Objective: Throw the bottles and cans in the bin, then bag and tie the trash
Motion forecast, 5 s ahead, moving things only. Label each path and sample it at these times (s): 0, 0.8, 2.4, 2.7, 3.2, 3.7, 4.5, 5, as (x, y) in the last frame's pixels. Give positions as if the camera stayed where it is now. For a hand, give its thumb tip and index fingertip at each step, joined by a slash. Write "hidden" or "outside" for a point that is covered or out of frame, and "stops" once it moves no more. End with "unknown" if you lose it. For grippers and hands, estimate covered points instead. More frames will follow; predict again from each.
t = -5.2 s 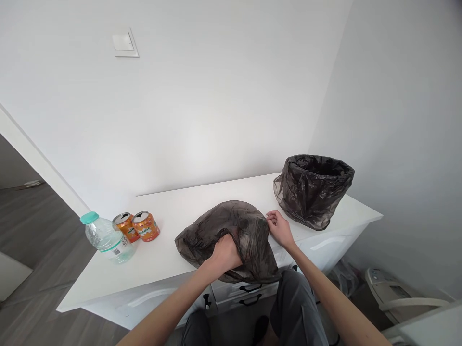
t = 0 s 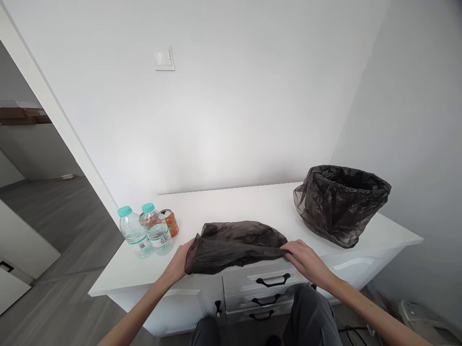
loose black trash bag: (235, 247) (240, 244) (226, 258) (227, 255) (225, 252) (225, 249) (221, 250) (222, 234)
left hand: (201, 253)/(203, 248) (252, 251)/(253, 233) (204, 298)/(212, 289) (220, 286)/(226, 261) (205, 249)/(209, 231) (219, 256)/(223, 241) (197, 249)/(201, 237) (188, 244)/(191, 239)
right hand: (284, 252)/(278, 253) (275, 240)/(280, 251) (221, 237)/(221, 234) (219, 233)/(232, 225) (235, 241)/(235, 245) (236, 231)/(235, 233) (209, 272)/(215, 252) (213, 255)/(218, 240)

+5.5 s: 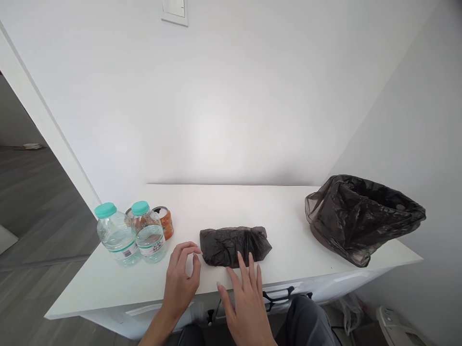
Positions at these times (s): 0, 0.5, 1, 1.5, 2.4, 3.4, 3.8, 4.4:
loose black trash bag: (235, 245) (262, 206) (288, 202) (288, 204) (346, 220) stops
left hand: (195, 256)/(201, 253) (196, 255)/(201, 255) (199, 255)/(202, 254) (197, 257)/(200, 256) (200, 256)/(203, 258) (202, 258)/(205, 259) (202, 260)/(205, 262) (202, 261)/(205, 264)
right hand: (220, 285)/(224, 265) (253, 221)/(253, 214) (280, 210)/(282, 205) (274, 207)/(278, 202) (276, 245)/(272, 230) (279, 246)/(275, 232) (279, 248)/(275, 234) (334, 233)/(330, 210)

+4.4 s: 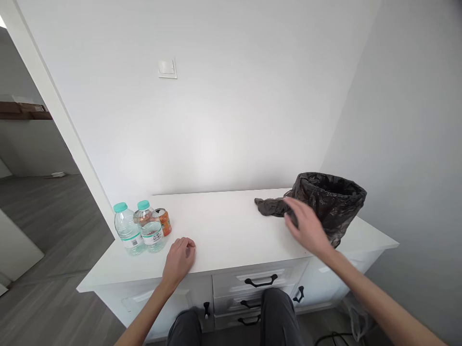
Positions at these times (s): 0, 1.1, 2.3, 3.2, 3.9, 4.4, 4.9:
clear bottle with teal cap: (150, 227) (150, 227) (150, 227) (233, 184) (229, 189) stops
clear bottle with teal cap: (128, 229) (128, 229) (128, 229) (128, 229) (128, 229) (178, 206) (246, 176)
small brown waste bin: (330, 208) (283, 215) (240, 215) stops
black bin liner bag: (330, 204) (282, 211) (236, 210) stops
left hand: (190, 248)/(193, 250) (190, 250)/(193, 252) (154, 213)/(155, 203) (237, 172)/(238, 168) (139, 206)/(132, 198) unknown
right hand: (286, 218)/(283, 201) (290, 208)/(300, 204) (274, 223)/(273, 232) (275, 220)/(273, 231) (273, 221)/(271, 231) (273, 221)/(271, 229) (275, 218)/(273, 228)

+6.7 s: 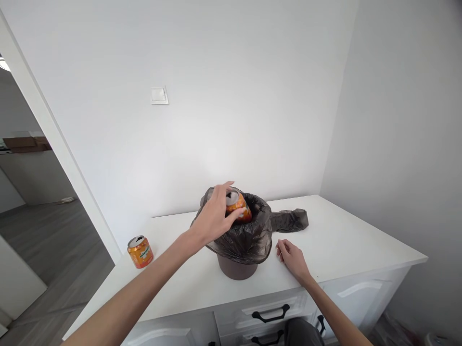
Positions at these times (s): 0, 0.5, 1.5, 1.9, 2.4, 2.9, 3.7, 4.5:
orange soda can: (141, 252) (141, 252) (171, 199) (240, 214) stops
left hand: (241, 208)/(234, 183) (154, 233)/(149, 224) (167, 196)/(157, 189) (227, 200)/(223, 184) (182, 262)/(175, 252) (184, 265)/(181, 251) (184, 265)/(181, 253) (187, 264)/(185, 255)

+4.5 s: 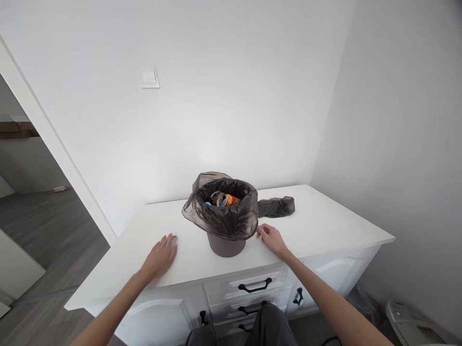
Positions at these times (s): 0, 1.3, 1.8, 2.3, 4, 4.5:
black bin liner bag: (223, 210) (228, 183) (229, 209) (223, 194) (200, 200) (213, 195)
left hand: (178, 247)/(177, 240) (165, 155)/(166, 170) (140, 183)/(148, 183) (199, 189)/(200, 178) (199, 181)/(204, 177) (215, 196)/(199, 174)
right hand: (258, 226)/(258, 235) (281, 172)/(289, 168) (288, 213)/(290, 216) unknown

